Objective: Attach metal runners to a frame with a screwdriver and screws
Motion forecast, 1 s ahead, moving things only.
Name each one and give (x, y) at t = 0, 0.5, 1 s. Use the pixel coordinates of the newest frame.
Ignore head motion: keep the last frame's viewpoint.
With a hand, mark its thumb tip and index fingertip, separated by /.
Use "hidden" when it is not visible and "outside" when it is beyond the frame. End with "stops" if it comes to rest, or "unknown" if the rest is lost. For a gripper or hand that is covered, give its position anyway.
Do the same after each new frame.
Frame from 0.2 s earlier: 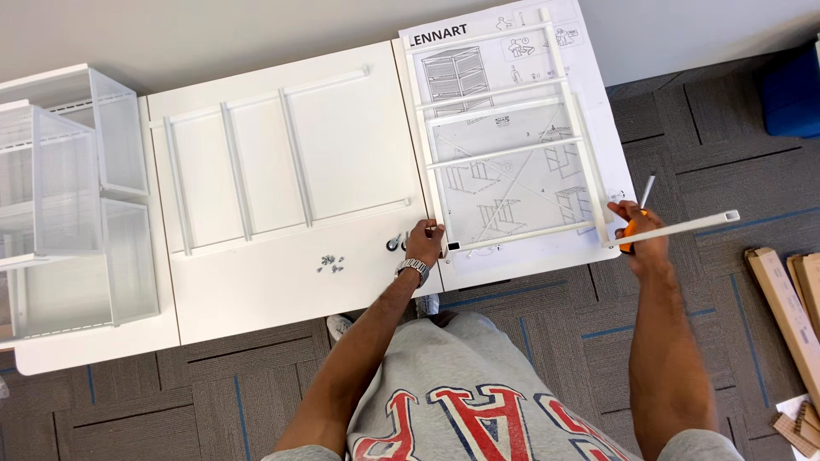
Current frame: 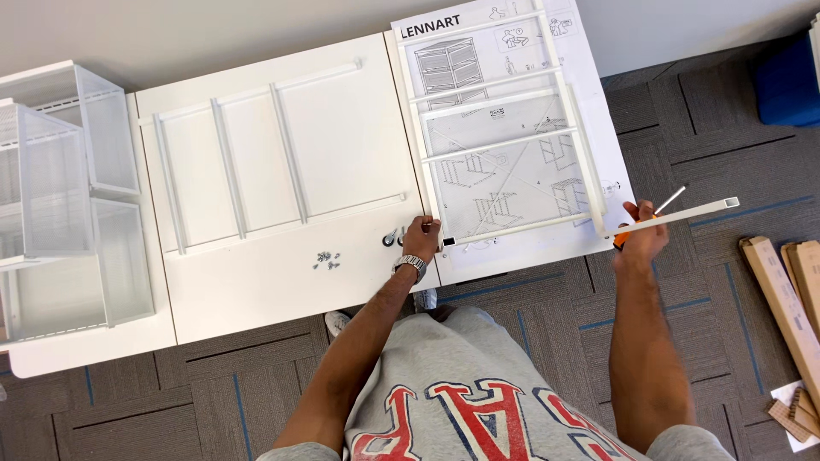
orange-handled screwdriver: (642, 222) (589, 265) (448, 300)
left hand: (440, 221)/(435, 221) (427, 236)/(425, 233) (286, 243)/(296, 245)
right hand: (645, 204)/(637, 204) (603, 249)/(592, 251) (434, 296)/(442, 306)

